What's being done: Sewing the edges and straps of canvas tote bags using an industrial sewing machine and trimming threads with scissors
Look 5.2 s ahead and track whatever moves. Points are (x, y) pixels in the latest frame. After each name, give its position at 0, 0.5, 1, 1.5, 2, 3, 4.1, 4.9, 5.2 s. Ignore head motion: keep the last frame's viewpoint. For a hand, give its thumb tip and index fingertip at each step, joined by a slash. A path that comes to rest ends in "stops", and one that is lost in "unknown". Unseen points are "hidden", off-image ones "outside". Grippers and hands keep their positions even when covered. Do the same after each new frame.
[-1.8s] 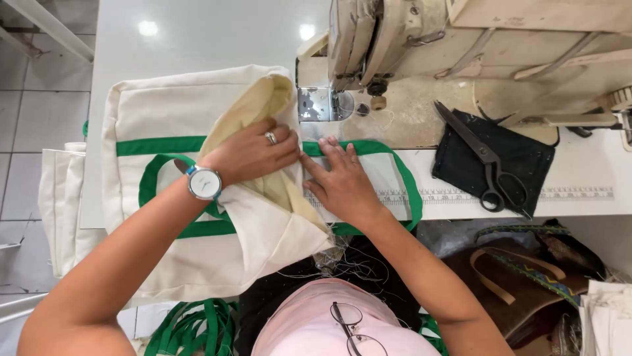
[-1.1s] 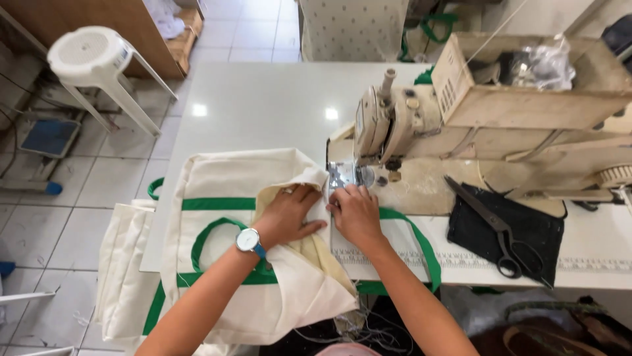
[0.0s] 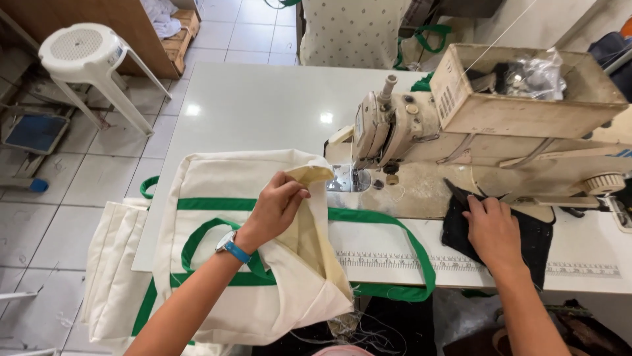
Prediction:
cream canvas tote bag with green straps: (249, 242) (250, 237) (253, 239) (253, 239) (252, 239) (246, 238) (277, 209) stops
large black metal scissors: (489, 222) (403, 229) (407, 228) (506, 231) stops
left hand: (302, 191)/(306, 196) (302, 192)/(304, 191) (299, 228)/(300, 232) unknown
right hand: (468, 214)/(473, 198) (362, 224)/(376, 216) (367, 215)/(377, 215) (468, 218)/(466, 204) (376, 222)/(388, 196) (327, 239)/(325, 217) (370, 193)/(365, 176) (512, 185)/(508, 187) (546, 195)/(541, 190)

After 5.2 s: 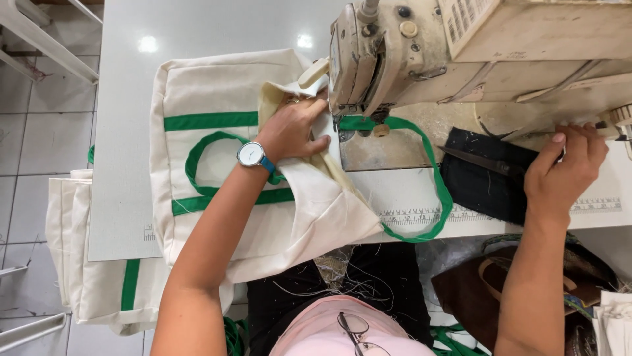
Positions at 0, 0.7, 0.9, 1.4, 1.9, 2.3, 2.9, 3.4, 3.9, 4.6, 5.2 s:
cream canvas tote bag with green straps: (252, 166) (252, 167) (251, 164) (256, 169) (255, 190) (252, 183) (250, 179) (248, 184) (245, 177) (248, 148) (247, 106)
left hand: (327, 139)/(327, 107) (327, 147)/(327, 114) (324, 147)/(323, 116) (329, 249)/(310, 223) (313, 341)/(315, 326) (343, 284)/(305, 264) (304, 276)/(286, 259) (340, 258)/(319, 242) (321, 226)/(336, 207) (316, 194)/(318, 181) (305, 148)/(313, 137)
right hand: (565, 137)/(559, 129) (555, 145)/(555, 131) (516, 163)/(520, 147) (368, 225)/(360, 207) (350, 233)/(343, 219) (345, 241)/(339, 235) (344, 227)/(340, 217) (341, 234)/(338, 228) (342, 235)/(339, 226) (342, 203)/(342, 196) (340, 159)/(339, 152)

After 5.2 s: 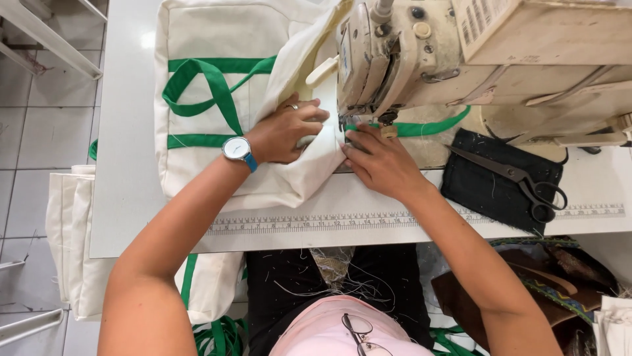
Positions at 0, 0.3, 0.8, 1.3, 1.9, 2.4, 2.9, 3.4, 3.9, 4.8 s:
cream canvas tote bag with green straps: (252, 104) (252, 93) (246, 151) (242, 164) (256, 85) (252, 94) (268, 155) (284, 177) (277, 152) (250, 148)
left hand: (310, 147)/(319, 136) (310, 124)/(312, 113) (304, 247)/(299, 245) (195, 231)/(165, 232) (134, 71)/(123, 62) (280, 133)/(274, 109) (290, 259)/(291, 259) (158, 238)/(152, 219) (170, 140)/(174, 131) (330, 269)/(284, 246)
right hand: (346, 159)/(345, 151) (349, 152)/(342, 141) (351, 161)/(344, 142) (366, 171)/(354, 171) (340, 185)/(339, 180) (339, 192)/(342, 189) (355, 194)/(351, 192) (359, 198)/(353, 192) (345, 199)/(334, 188) (346, 207)/(332, 193)

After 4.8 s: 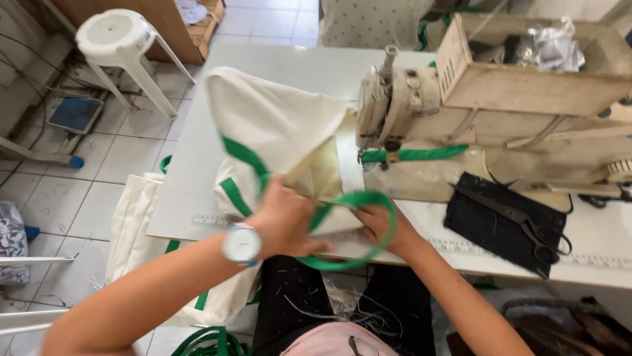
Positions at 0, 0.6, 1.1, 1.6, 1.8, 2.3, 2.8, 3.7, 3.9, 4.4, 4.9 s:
cream canvas tote bag with green straps: (286, 158) (290, 175) (278, 172) (283, 172) (277, 162) (275, 158) (277, 159) (278, 150) (279, 144) (283, 134) (260, 197)
left hand: (335, 255)/(300, 234) (333, 279)/(331, 273) (324, 209)/(320, 179) (345, 210)/(361, 192) (324, 200)/(337, 174) (326, 196)/(329, 182) (340, 202)/(343, 200) (337, 197)/(343, 191) (338, 186)/(344, 181) (329, 157)/(329, 155) (313, 287)/(299, 295)
right hand: (357, 223)/(346, 208) (352, 223)/(345, 217) (353, 221)/(341, 215) (353, 217)/(345, 214) (351, 220)/(345, 216) (349, 220)/(347, 219) (348, 216)/(346, 216) (352, 207)/(350, 206) (355, 194)/(353, 193) (357, 177)/(355, 178) (352, 198)/(344, 193)

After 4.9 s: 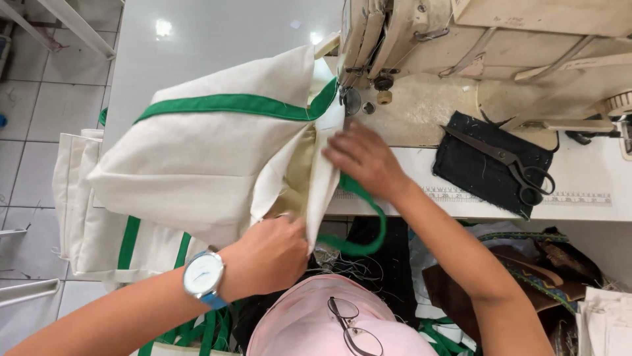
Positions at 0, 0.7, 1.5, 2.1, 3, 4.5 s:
cream canvas tote bag with green straps: (227, 158) (228, 140) (229, 121) (234, 118) (229, 123) (233, 93)
left hand: (300, 254)/(285, 263) (327, 154)/(329, 137) (294, 59)/(279, 37) (331, 108)/(319, 91) (325, 156)/(340, 140) (308, 141)/(275, 119)
right hand: (338, 152)/(328, 147) (330, 186)/(330, 173) (347, 191)/(341, 183) (346, 181)/(349, 177) (340, 187)/(336, 178) (362, 151)/(351, 138)

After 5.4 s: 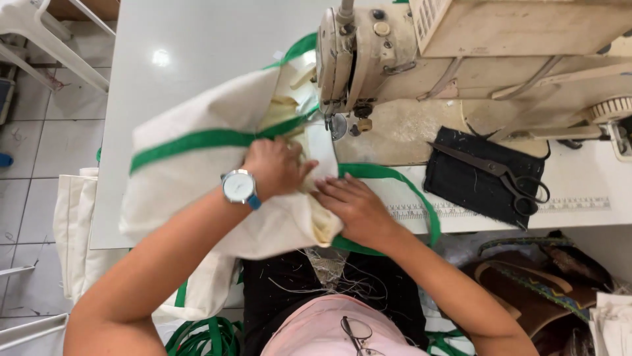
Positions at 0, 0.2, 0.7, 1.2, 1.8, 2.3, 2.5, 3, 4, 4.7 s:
cream canvas tote bag with green straps: (232, 163) (228, 155) (228, 159) (223, 163) (216, 135) (219, 140) (226, 175) (235, 163) (230, 146) (225, 152)
left hand: (314, 165)/(294, 154) (303, 179)/(292, 140) (315, 178)/(330, 154) (318, 175)/(326, 159) (310, 152)/(312, 131) (264, 231)/(232, 218) (288, 272)/(262, 262) (314, 180)/(299, 169) (279, 160)/(277, 158) (289, 172)/(284, 152)
right hand: (321, 211)/(313, 196) (310, 206)/(296, 193) (325, 201)/(322, 181) (328, 185)/(324, 180) (324, 163)/(318, 154) (342, 159)/(331, 142) (329, 185)/(319, 163) (332, 219)/(318, 204) (305, 222)/(312, 200) (308, 208)/(321, 198)

